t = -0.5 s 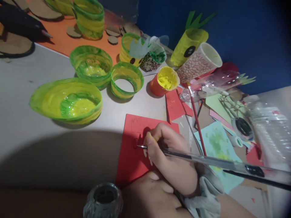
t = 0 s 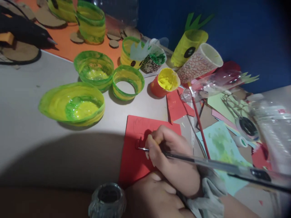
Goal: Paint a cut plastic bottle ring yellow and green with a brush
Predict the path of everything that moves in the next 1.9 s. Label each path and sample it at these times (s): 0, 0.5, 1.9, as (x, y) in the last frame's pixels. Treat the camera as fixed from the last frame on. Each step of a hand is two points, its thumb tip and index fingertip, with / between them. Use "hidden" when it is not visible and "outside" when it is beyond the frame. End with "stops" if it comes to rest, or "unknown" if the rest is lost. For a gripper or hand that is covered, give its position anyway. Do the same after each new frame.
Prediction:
clear pen with black cap: (206, 162) (231, 141) (232, 148)
right hand: (149, 139)/(159, 150) (165, 126)/(174, 140) (161, 129)/(171, 140)

